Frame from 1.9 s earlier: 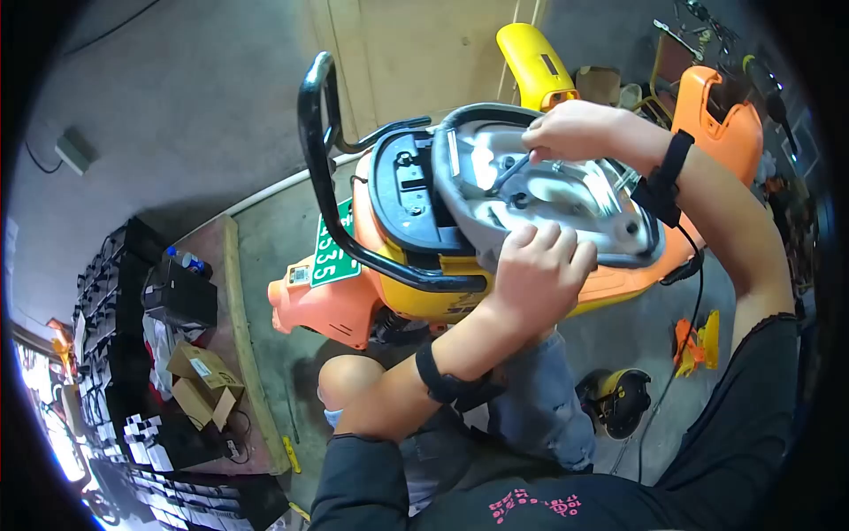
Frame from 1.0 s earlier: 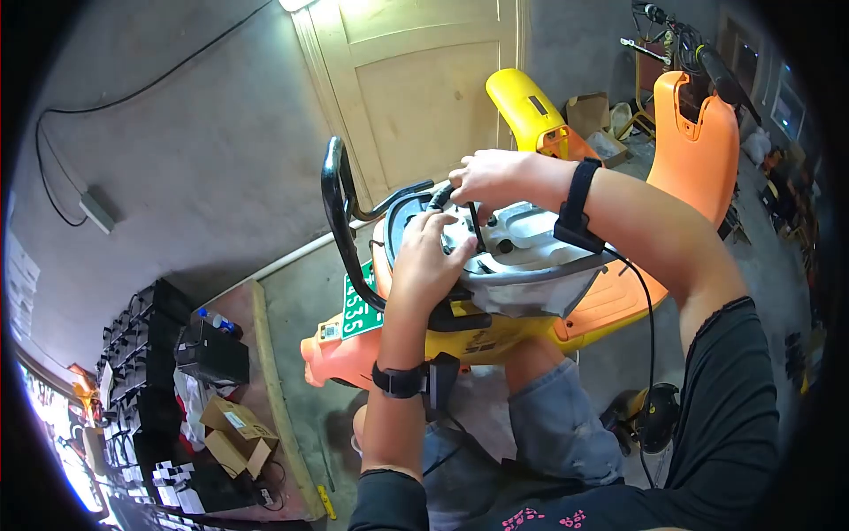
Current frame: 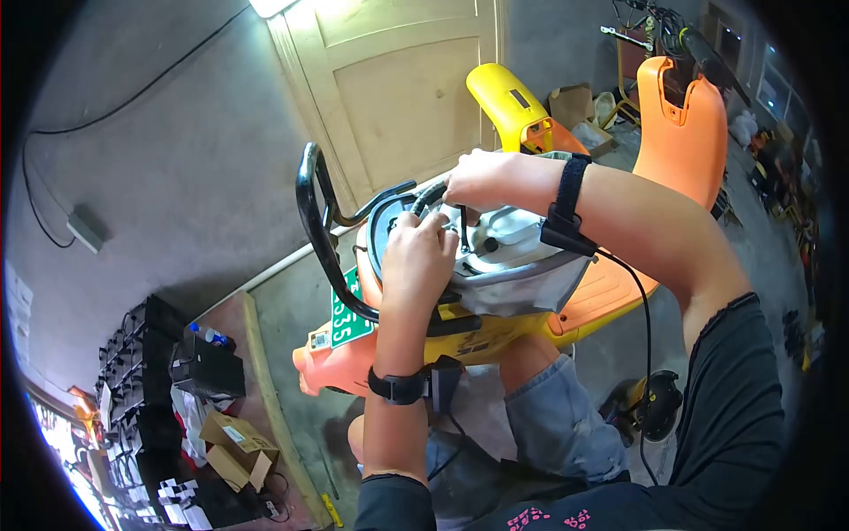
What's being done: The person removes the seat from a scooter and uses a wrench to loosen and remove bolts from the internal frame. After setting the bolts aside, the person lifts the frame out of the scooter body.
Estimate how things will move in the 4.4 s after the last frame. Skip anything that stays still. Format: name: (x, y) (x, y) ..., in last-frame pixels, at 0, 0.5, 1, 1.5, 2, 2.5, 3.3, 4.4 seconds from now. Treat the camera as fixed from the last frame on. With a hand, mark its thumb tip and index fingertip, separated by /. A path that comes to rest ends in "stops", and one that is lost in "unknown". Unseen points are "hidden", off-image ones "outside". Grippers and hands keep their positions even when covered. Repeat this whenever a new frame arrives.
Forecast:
scooter seat with grey underside: (507, 246) (510, 241) (532, 240) (562, 250) (542, 279) (538, 273) (553, 256) (553, 251)
dark L-shaped socket wrench: (463, 220) (475, 227) (510, 244) (520, 270) hidden hidden (519, 253) (486, 230)
left hand: (446, 234)/(440, 218) (455, 237)/(447, 231) (484, 259)/(480, 248) (490, 249)/(488, 236) (484, 248)/(486, 233) (498, 252)/(488, 214) (488, 240)/(480, 220) (480, 243)/(469, 222)
right hand: (475, 224)/(467, 210) (491, 227)/(489, 211) (530, 246)/(534, 235) (542, 283)/(554, 280) (528, 233)/(529, 224) (499, 209)/(485, 205) (539, 259)/(556, 259) (493, 223)/(491, 217)

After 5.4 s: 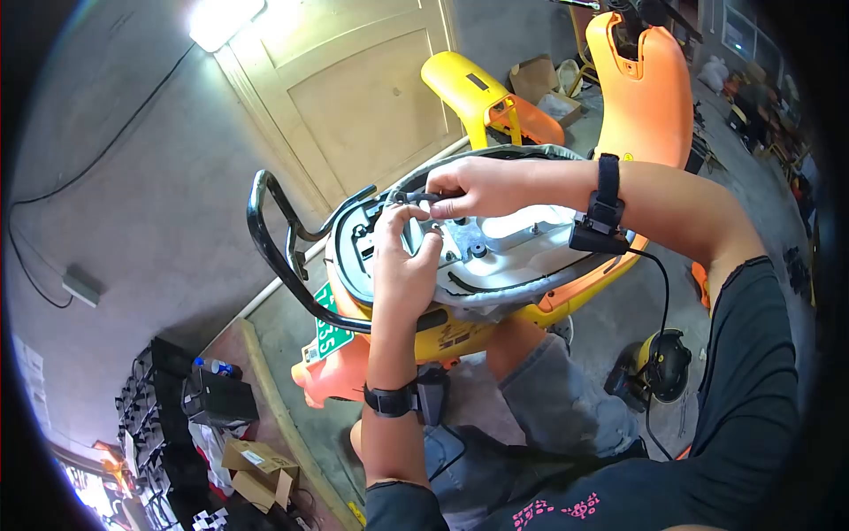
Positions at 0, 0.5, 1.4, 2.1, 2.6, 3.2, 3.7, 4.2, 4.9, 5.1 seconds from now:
scooter seat with grey underside: (501, 231) (504, 235) (491, 237) (492, 238) (493, 236) (491, 237) (485, 244) stops
dark L-shaped socket wrench: (428, 198) (466, 163) hidden hidden hidden hidden hidden hidden hidden hidden
left hand: (434, 235)/(422, 220) (435, 235)/(422, 220) (433, 230)/(418, 215) (420, 214)/(420, 211) (419, 214)/(420, 210) (419, 213)/(419, 210) (421, 215)/(413, 209) (431, 210)/(427, 206) stops
right hand: (429, 216)/(440, 209) (435, 184)/(449, 181) (459, 250)/(456, 244) (457, 250)/(447, 254) (458, 247)/(446, 254) (455, 250)/(449, 255) (459, 245)/(457, 240) (436, 244)/(427, 246) (443, 227)/(445, 232) (449, 239)/(453, 239)

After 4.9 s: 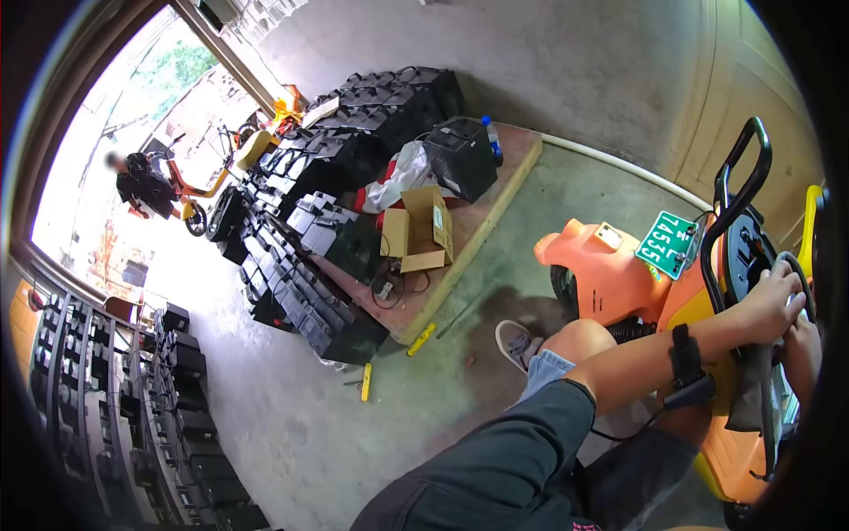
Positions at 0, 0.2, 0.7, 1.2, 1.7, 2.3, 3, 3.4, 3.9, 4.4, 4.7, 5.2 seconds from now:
scooter seat with grey underside: (776, 365) (775, 367) (779, 366) (784, 368) (792, 370) stops
right hand: (783, 319)/(779, 322) (779, 330)/(778, 332) (779, 333)/(779, 321) (782, 342)/(780, 340) (785, 342)/(779, 332) (785, 341)/(781, 336) (782, 343)/(780, 339) (785, 342)/(783, 338) (782, 345)/(776, 338) (781, 345)/(777, 340) (778, 346)/(775, 344) (774, 350)/(770, 340)

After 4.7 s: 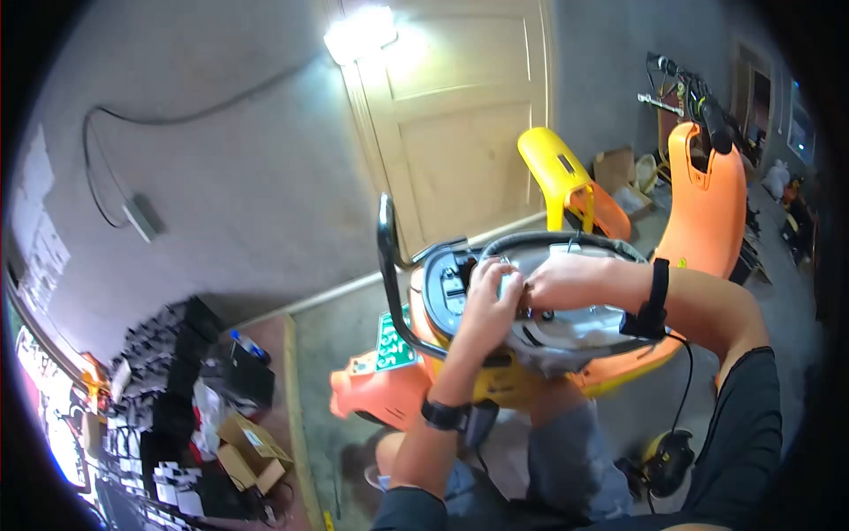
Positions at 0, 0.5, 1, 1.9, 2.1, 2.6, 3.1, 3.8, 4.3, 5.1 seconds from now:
dark L-shaped socket wrench: (570, 246) hidden hidden hidden hidden hidden hidden hidden (586, 292) (548, 292)
right hand: (538, 307)/(535, 308) (536, 314)/(525, 314) (528, 311)/(529, 309) (533, 314)/(521, 310) (527, 309)/(526, 297) (522, 302)/(532, 306) (523, 312)/(521, 304) (527, 263)/(532, 258) (521, 272)/(521, 265) (552, 308)/(541, 304)

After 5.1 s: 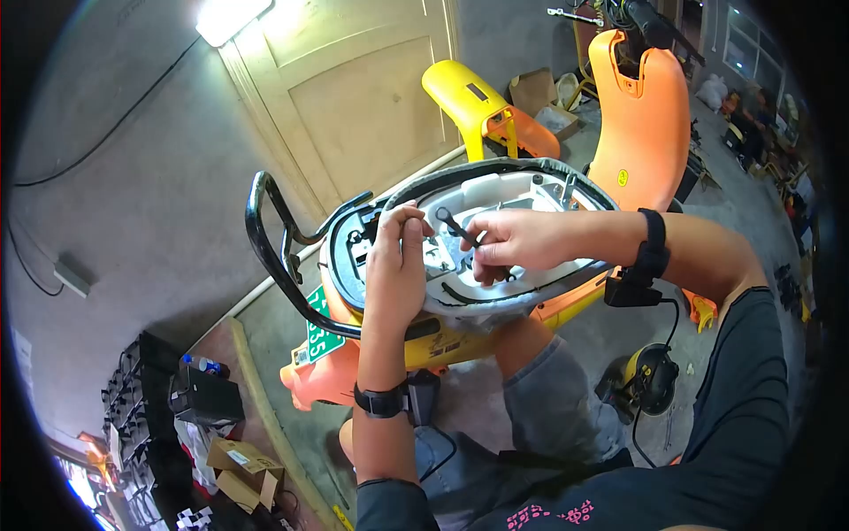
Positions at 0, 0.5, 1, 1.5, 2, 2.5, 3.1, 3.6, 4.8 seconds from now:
scooter seat with grey underside: (499, 242) (504, 245) (494, 246) (474, 261) (471, 265) (475, 245) (458, 246) (457, 238) (440, 243)
dark L-shaped socket wrench: (467, 238) (447, 225) (441, 235) (459, 237) hidden hidden hidden hidden hidden
left hand: (413, 221)/(420, 215) (415, 220)/(421, 216) (417, 220)/(418, 215) (420, 223)/(412, 222) (424, 222)/(418, 221) (515, 273)/(500, 251) (513, 279)/(499, 260) (516, 284)/(502, 266) (477, 253)/(466, 239)
right hand: (475, 256)/(463, 253) (487, 228)/(467, 217) (480, 247)/(467, 240) (474, 242)/(441, 238) (488, 233)/(469, 238) (473, 238)/(454, 236) (480, 232)/(454, 229) (473, 214)/(445, 219) (416, 199)/(411, 201)

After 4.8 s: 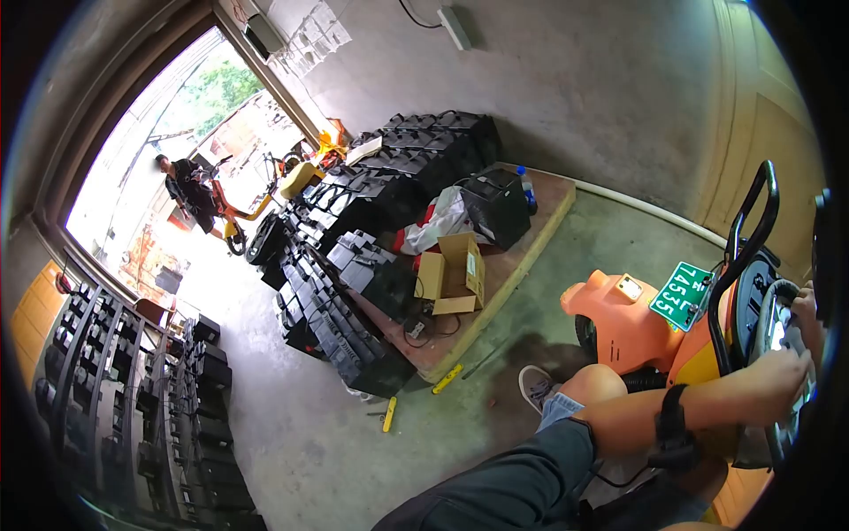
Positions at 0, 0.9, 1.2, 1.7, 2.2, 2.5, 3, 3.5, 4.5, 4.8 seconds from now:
scooter seat with grey underside: (783, 365) (793, 388) (788, 387) (783, 393) (778, 396) (779, 398) (785, 389) (783, 391) (791, 395) (790, 392)
dark L-shaped socket wrench: hidden (788, 332) (792, 327) (784, 336) (794, 300) (791, 299) (792, 297) (793, 295) (793, 282) (796, 284)
left hand: (783, 403)/(787, 385) (783, 368)/(781, 324) (780, 331)/(781, 296) (787, 331)/(789, 299) (787, 332)/(792, 300) (783, 335)/(792, 301) stops
right hand: (799, 318)/(796, 313) (788, 347)/(788, 336) (791, 340)/(792, 333) (789, 350)/(787, 349) (789, 347)/(795, 344) (791, 338)/(794, 330) (800, 366)/(795, 370) (793, 343)/(794, 333) (779, 325)/(780, 322) (780, 324)/(784, 321)

